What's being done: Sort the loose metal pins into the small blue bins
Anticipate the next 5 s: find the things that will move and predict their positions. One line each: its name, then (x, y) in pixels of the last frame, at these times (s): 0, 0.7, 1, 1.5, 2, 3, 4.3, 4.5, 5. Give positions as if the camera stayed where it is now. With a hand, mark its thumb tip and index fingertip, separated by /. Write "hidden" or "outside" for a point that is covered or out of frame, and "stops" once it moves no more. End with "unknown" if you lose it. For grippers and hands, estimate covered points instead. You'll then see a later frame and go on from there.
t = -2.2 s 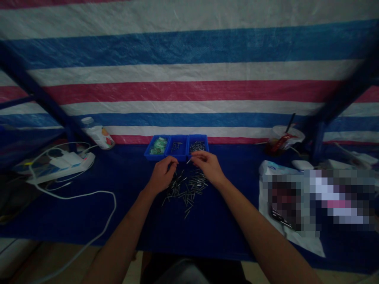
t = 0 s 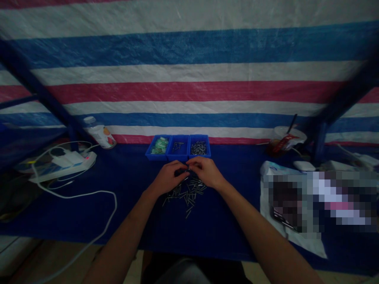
thin metal pin: (188, 167) (185, 164) (183, 164) (186, 162) (189, 159) hidden hidden hidden hidden
left hand: (188, 172)/(189, 170) (185, 166)/(185, 168) (183, 165)/(183, 167) (185, 167)/(181, 173) (182, 163)/(181, 171) (183, 167)/(182, 172) stops
right hand: (191, 166)/(184, 164) (188, 167)/(183, 164) (189, 167)/(182, 163) (187, 170)/(180, 165) (189, 161)/(187, 157) (196, 171)/(194, 172) (202, 148)/(203, 156) (205, 147)/(208, 155) (202, 149)/(202, 154)

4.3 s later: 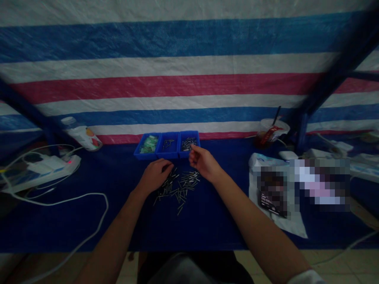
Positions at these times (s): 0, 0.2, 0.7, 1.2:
right hand: (190, 144)/(192, 152) (194, 142)/(197, 151) (192, 145)/(192, 150) (187, 155)/(185, 153)

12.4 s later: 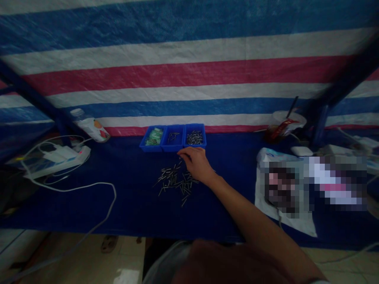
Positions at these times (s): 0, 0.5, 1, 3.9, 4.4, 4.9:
right hand: (184, 155)/(177, 155) (205, 138)/(205, 147) (201, 142)/(201, 149) (197, 166)/(193, 162) (199, 162)/(194, 164) (198, 159)/(192, 159)

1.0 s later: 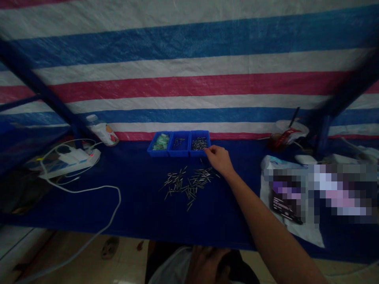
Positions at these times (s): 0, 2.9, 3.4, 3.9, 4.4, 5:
right hand: (206, 148)/(205, 154) (201, 171)/(198, 167) (203, 167)/(198, 169) (202, 164)/(197, 164) (206, 143)/(205, 143) (208, 144)/(211, 151)

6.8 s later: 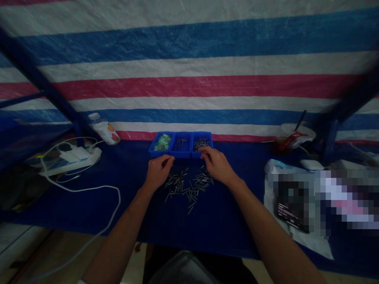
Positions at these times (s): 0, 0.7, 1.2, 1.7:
right hand: (204, 155)/(197, 151) (207, 145)/(210, 157) (211, 141)/(213, 143) (275, 133)/(317, 112)

